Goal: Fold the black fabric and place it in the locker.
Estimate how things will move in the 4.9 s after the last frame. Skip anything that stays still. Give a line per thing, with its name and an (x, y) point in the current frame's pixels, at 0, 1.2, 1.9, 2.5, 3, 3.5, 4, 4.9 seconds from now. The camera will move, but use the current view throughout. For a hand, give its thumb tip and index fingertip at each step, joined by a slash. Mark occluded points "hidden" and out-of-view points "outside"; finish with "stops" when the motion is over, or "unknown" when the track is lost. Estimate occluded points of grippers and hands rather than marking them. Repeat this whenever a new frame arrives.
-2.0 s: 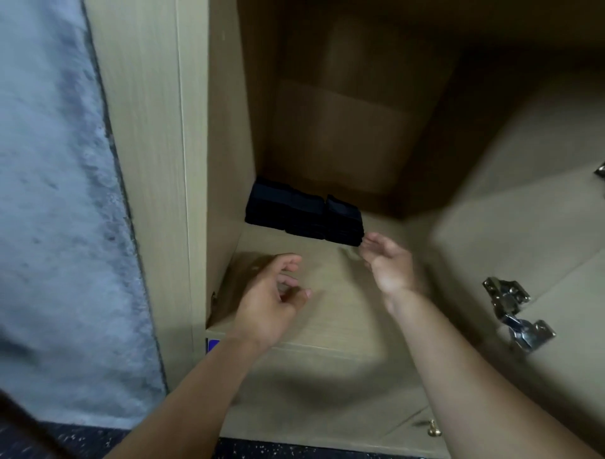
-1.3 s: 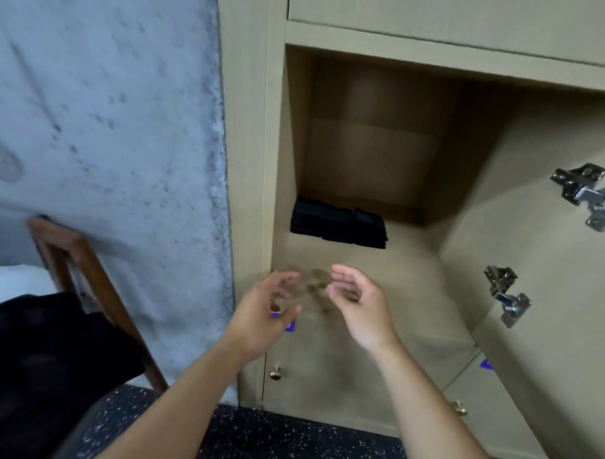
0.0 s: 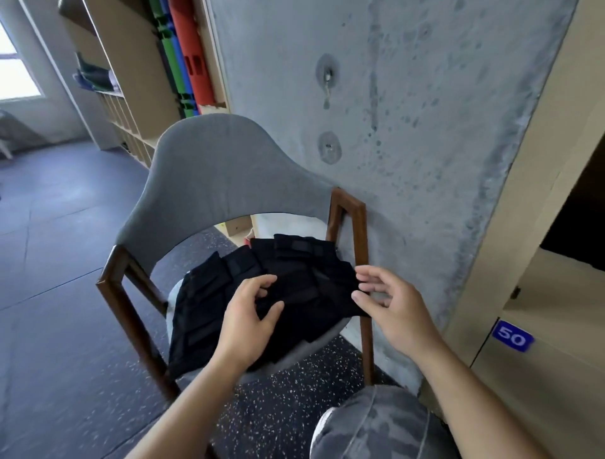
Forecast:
folded black fabric piece: hidden (196, 329) (237, 285) (435, 258) (593, 289) outside outside outside
left hand: (281, 305)/(277, 279) (206, 324)/(200, 307) (255, 282)/(254, 259) (426, 268)/(434, 242) (566, 297)/(594, 268) outside outside outside
right hand: (356, 293)/(356, 268) (353, 299)/(353, 275) (380, 306)/(380, 280) (479, 296)/(481, 266) outside outside outside outside

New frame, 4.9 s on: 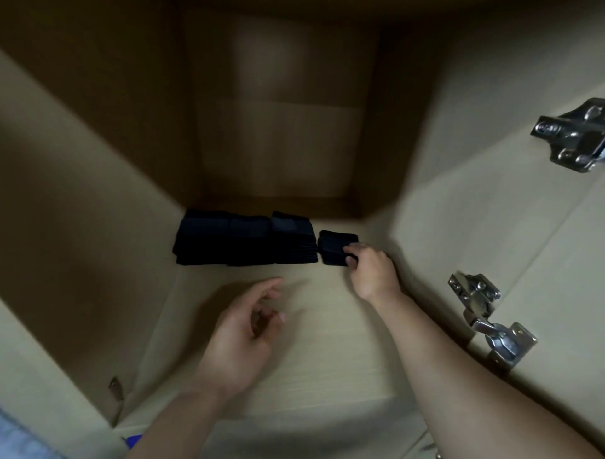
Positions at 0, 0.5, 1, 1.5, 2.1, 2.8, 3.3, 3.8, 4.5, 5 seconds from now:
left hand: (280, 316)/(282, 281) (279, 315)/(278, 280) (265, 331)/(265, 295) (153, 449)/(165, 378) outside unknown
right hand: (351, 257)/(345, 247) (345, 253)/(339, 242) (351, 275)/(338, 256) (232, 382)/(228, 348) outside unknown

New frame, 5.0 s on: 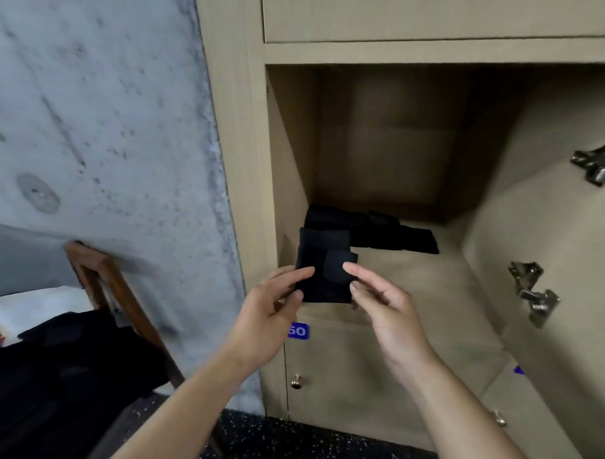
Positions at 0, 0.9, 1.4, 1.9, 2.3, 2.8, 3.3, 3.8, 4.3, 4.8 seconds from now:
folded black fabric piece: (326, 266) (405, 264) (434, 230) (419, 232) stops
left hand: (299, 292)/(316, 268) (380, 290)/(392, 266) (372, 285)/(376, 259) (375, 286)/(376, 260) (374, 286)/(375, 261) (372, 286)/(374, 261) (351, 286)/(352, 257) (280, 301)/(281, 269) (146, 344)/(141, 309) (19, 403)/(7, 370)
right hand: (353, 287)/(348, 265) (425, 283)/(419, 268) (449, 246)/(447, 235) (436, 245)/(430, 234) (439, 247)/(439, 236) (439, 252)/(443, 240) (383, 283)/(383, 267) (314, 283)/(315, 263) (180, 319)/(177, 293) (106, 351)/(98, 327)

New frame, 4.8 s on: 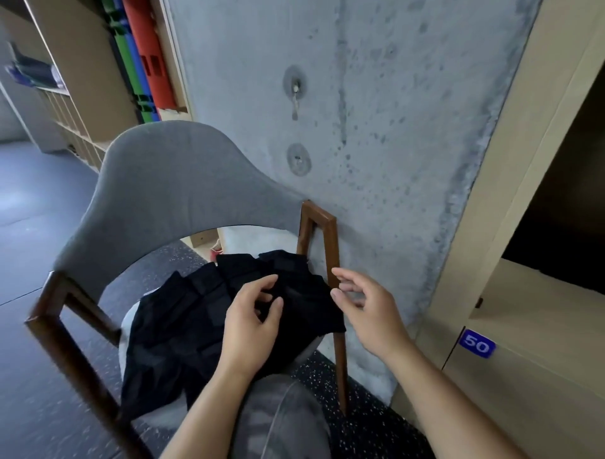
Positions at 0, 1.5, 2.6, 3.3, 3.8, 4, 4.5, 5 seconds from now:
folded black fabric piece: hidden (291, 284) outside outside outside outside outside outside
left hand: (280, 301)/(280, 276) (294, 297)/(293, 270) (560, 322)/(585, 297) (591, 320)/(601, 295) (583, 319)/(592, 297) (586, 321)/(596, 298) stops
right hand: (335, 289)/(333, 269) (351, 299)/(347, 277) outside outside outside outside outside outside

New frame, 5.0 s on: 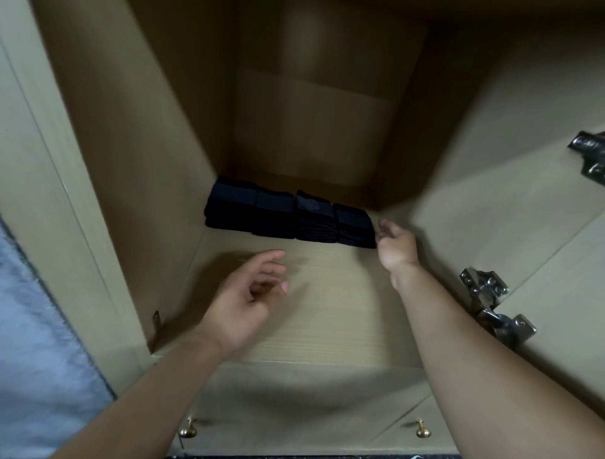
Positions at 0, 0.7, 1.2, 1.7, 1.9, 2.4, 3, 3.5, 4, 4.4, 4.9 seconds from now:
folded black fabric piece: hidden hidden hidden hidden hidden hidden hidden hidden outside (225, 391) (302, 318)
left hand: (286, 286)/(286, 256) (228, 325)/(233, 281) (40, 418)/(39, 347) outside unknown
right hand: (379, 240)/(381, 223) (285, 298)/(293, 273) (86, 353)/(109, 300) outside unknown

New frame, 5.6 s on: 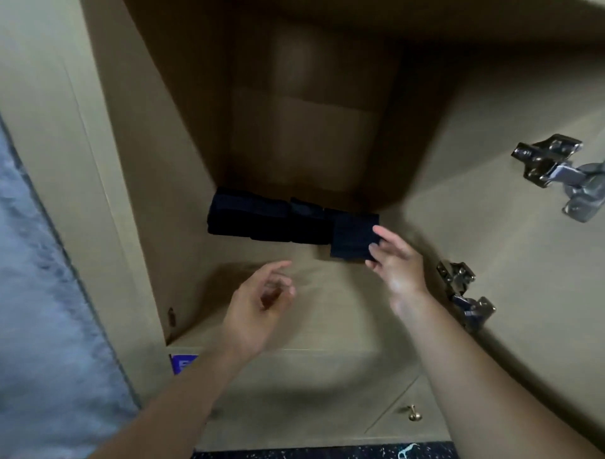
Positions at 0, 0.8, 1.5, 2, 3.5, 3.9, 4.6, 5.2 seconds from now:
folded black fabric piece: (354, 236) (344, 218) (344, 221) (344, 221) hidden hidden hidden hidden
left hand: (293, 290)/(293, 264) (303, 285)/(303, 260) (300, 290)/(299, 265) (263, 324)/(265, 289) unknown
right hand: (370, 248)/(374, 227) (359, 229)/(358, 213) (360, 238)/(362, 225) (295, 295)/(296, 269) unknown

